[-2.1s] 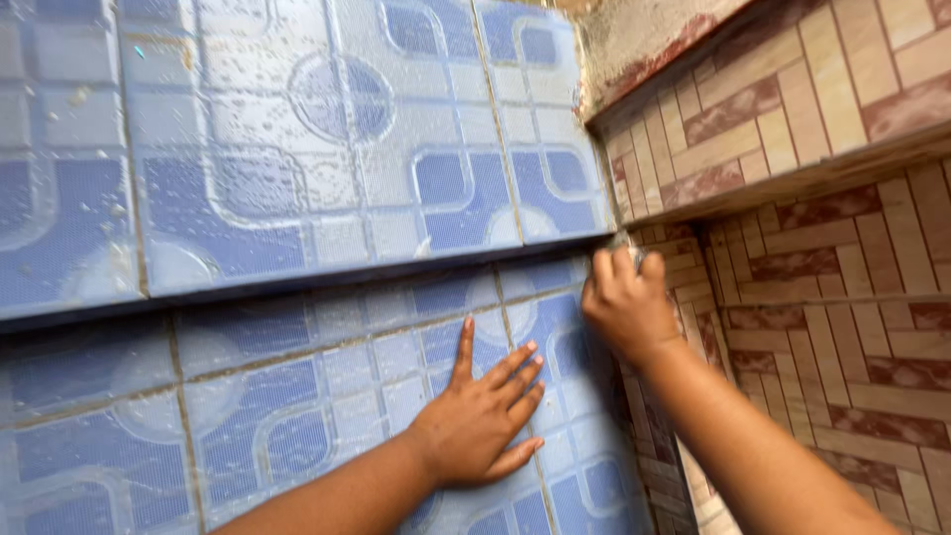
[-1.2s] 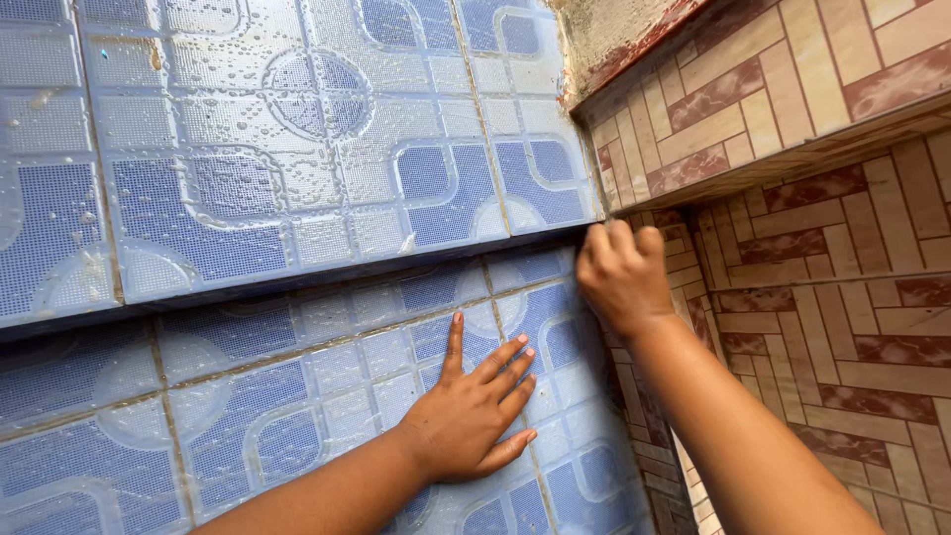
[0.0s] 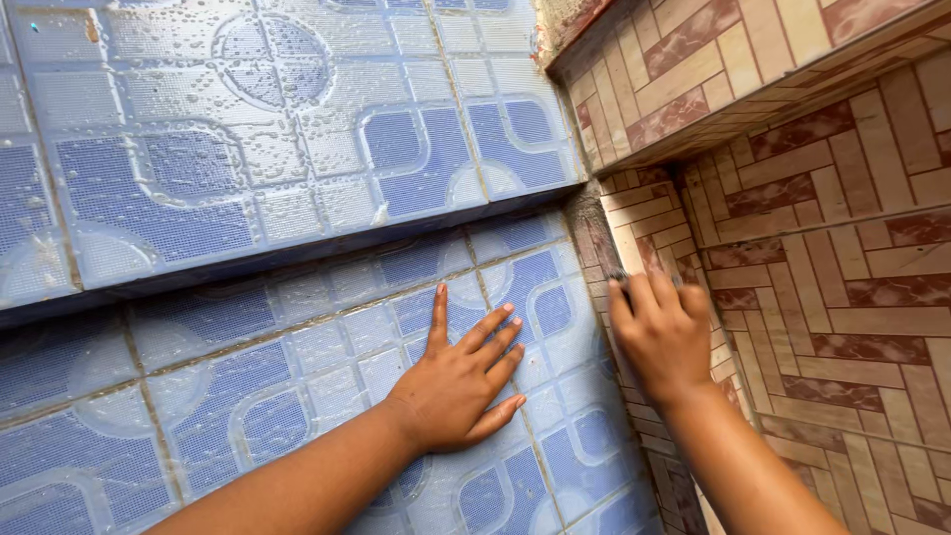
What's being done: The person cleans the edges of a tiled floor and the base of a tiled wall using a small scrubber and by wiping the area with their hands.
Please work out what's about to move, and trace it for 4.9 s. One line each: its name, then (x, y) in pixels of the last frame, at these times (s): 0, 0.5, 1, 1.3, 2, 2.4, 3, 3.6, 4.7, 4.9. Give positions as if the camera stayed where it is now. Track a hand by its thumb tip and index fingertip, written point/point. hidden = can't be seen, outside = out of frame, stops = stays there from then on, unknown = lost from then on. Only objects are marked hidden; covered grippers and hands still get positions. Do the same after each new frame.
steel wool scrubber: (642, 279) (595, 214) (594, 200) (632, 269) (687, 290) (789, 455) (815, 510) outside (829, 514) outside
left hand: (520, 401)/(513, 346) (521, 401)/(516, 347) (525, 400)/(516, 347) (530, 396)/(522, 342) (540, 374)/(542, 322) (567, 373)/(578, 319) (668, 476)/(709, 426) outside (670, 493)/(783, 482) (673, 502)/(781, 488)
right hand: (622, 294)/(616, 279) (601, 233)/(604, 247) (591, 225)/(594, 238) (628, 281)/(622, 273) (686, 302)/(697, 276) (790, 471)/(797, 455) (737, 479)/(811, 470) outside (813, 512)/(810, 492) outside

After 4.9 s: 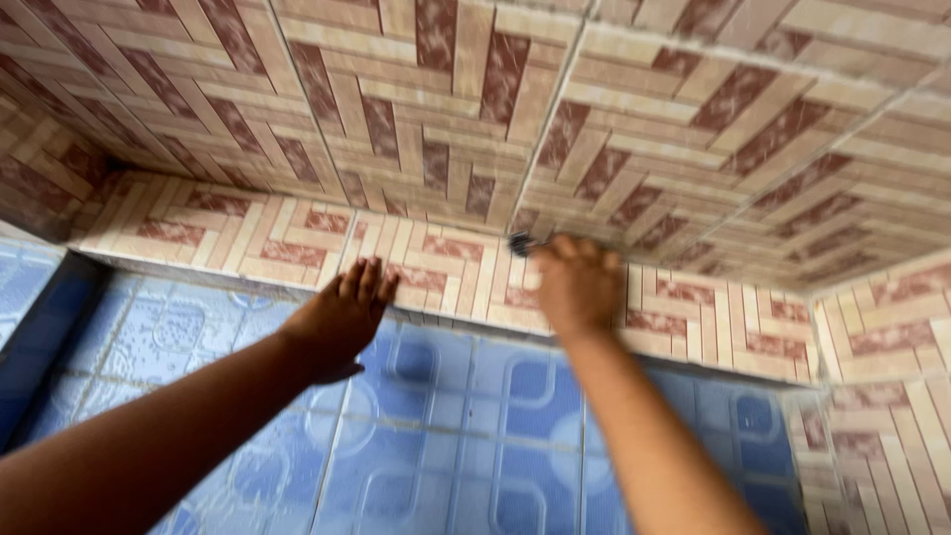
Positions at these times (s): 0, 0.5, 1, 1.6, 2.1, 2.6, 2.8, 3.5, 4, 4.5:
steel wool scrubber: (529, 245) (735, 297) (739, 301) (581, 278) (660, 284) (778, 303) (710, 281) (663, 297) (424, 240) (634, 276)
left hand: (361, 370)/(392, 274) (368, 363)/(393, 261) (369, 364)/(386, 260) (377, 363)/(387, 262) (374, 366)/(382, 264) (376, 364)/(379, 264) (376, 325)/(376, 264) (344, 311)/(368, 266) (307, 326)/(340, 273) (316, 329)/(333, 266)
right hand: (550, 270)/(537, 252) (703, 293)/(725, 290) (692, 316)/(734, 286) (547, 323)/(571, 282) (590, 297)/(665, 276) (735, 315)/(795, 300) (654, 299)/(709, 280) (637, 294)/(690, 274) (393, 312)/(430, 239) (596, 333)/(644, 272)

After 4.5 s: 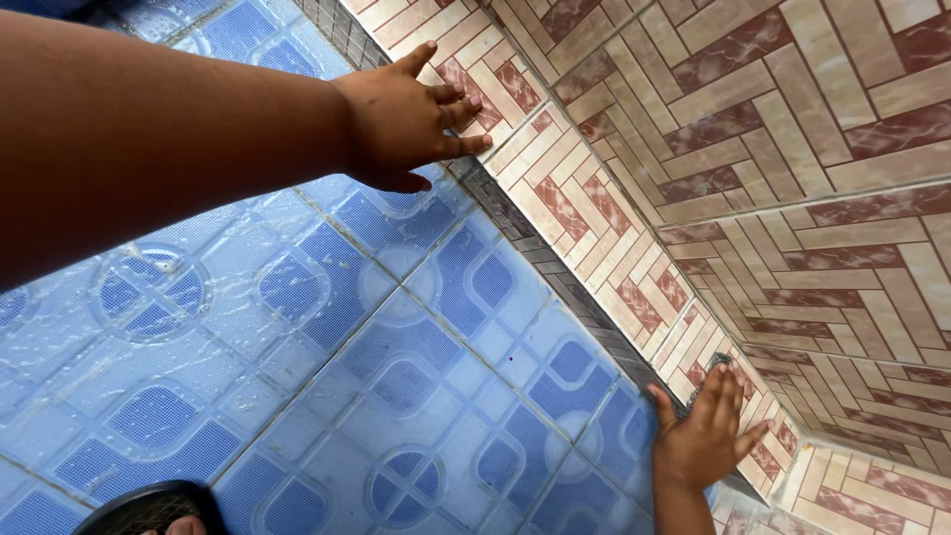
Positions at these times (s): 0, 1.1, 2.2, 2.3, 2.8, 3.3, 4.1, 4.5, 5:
steel wool scrubber: (719, 364) (571, 293) (545, 226) (579, 250) (632, 227) (614, 239) (587, 259) (590, 242) (570, 252)
left hand: (421, 190)/(487, 142) (405, 203)/(472, 120) (369, 346)/(427, 219) (375, 341)/(415, 216) (326, 223)/(279, 149) (323, 229)/(278, 152) (318, 229)/(274, 155) (321, 230)/(276, 158) (323, 224)/(282, 151)
right hand: (648, 384)/(723, 365) (577, 340)/(543, 295) (549, 272)/(522, 237) (571, 300)/(554, 259) (617, 239)/(638, 197) (503, 250)/(517, 182) (604, 278)/(610, 255) (565, 264)/(585, 249) (585, 261)/(576, 236)

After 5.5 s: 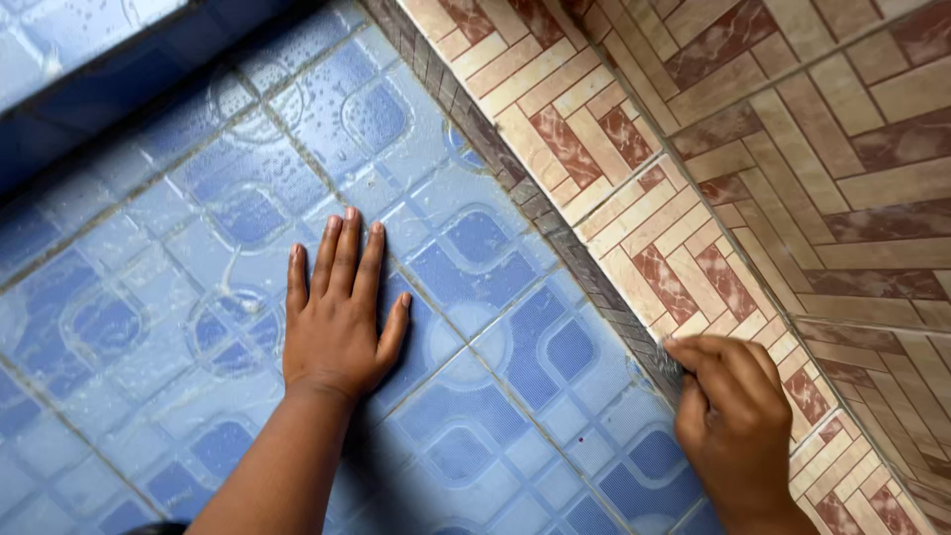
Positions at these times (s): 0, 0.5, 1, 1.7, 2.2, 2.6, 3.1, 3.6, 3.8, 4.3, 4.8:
steel wool scrubber: (672, 361) (668, 341) (651, 301) (675, 318) (646, 315) (625, 285) (670, 337) (686, 355) (641, 296) (695, 295) (874, 439)
right hand: (693, 373)/(671, 344) (694, 345)/(666, 319) (681, 311)/(659, 294) (687, 332)/(681, 308) (662, 341)/(654, 316) (649, 315)/(633, 292) (693, 364)/(685, 334) (692, 363)/(685, 332) (655, 325)/(650, 297) (691, 304)/(693, 280) (853, 410)/(884, 423)

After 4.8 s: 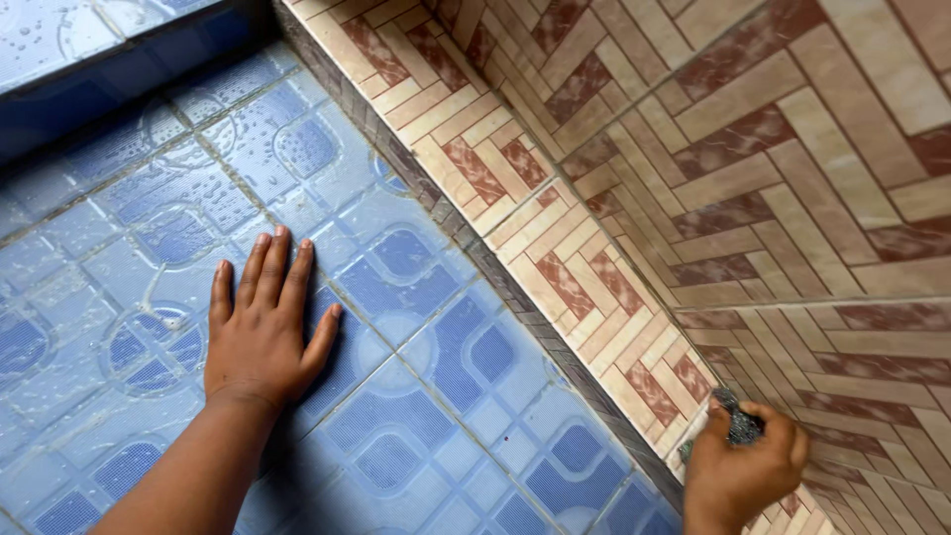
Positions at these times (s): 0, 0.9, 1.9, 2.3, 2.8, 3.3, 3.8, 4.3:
steel wool scrubber: (734, 421) outside outside outside outside outside (776, 506) (702, 460)
left hand: (333, 304)/(303, 237) (339, 298)/(317, 224) (638, 504)/(679, 439) (604, 471)/(670, 430) (619, 487)/(679, 440) (629, 482)/(681, 433) (627, 490)/(673, 437) (639, 489)/(678, 428)
right hand: (717, 399)/(739, 406) outside/(772, 530) outside outside outside outside outside/(782, 509) (695, 522)/(706, 465)

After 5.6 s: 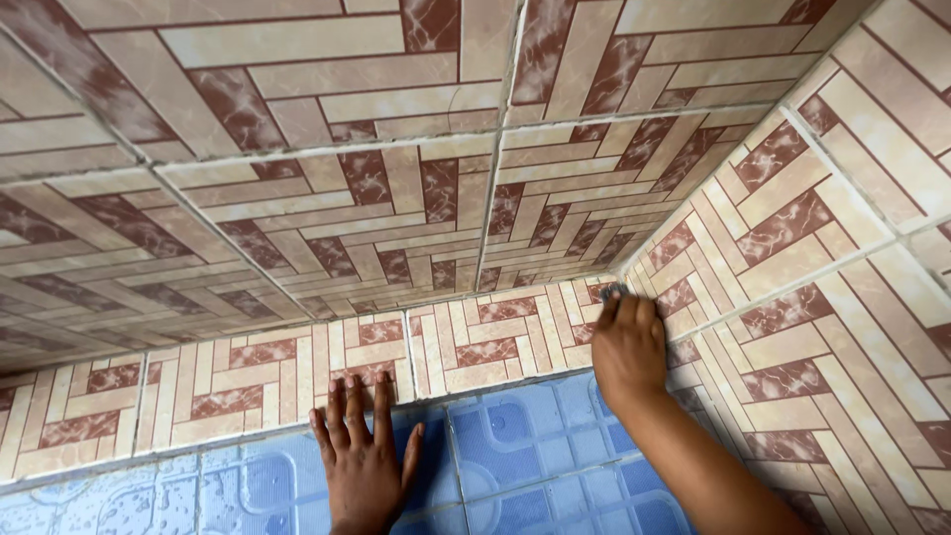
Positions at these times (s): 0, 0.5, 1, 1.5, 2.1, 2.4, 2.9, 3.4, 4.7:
steel wool scrubber: (614, 294) (618, 301) (580, 307) (563, 309) (570, 321) (544, 299) (560, 285) (544, 295) (467, 354)
left hand: (419, 427)/(379, 375) (421, 423)/(378, 373) (422, 425)/(377, 374) (415, 421)/(386, 372) (411, 411)/(388, 374) (405, 412)/(387, 382) (392, 410)/(382, 379) (394, 415)/(385, 376) (399, 417)/(386, 370)
right hand: (613, 324)/(620, 293) (615, 330)/(618, 301) (596, 343)/(577, 308) (592, 342)/(562, 312) (596, 359)/(575, 319) (560, 339)/(550, 306) (584, 313)/(552, 288) (582, 317)/(546, 299) (501, 380)/(468, 357)

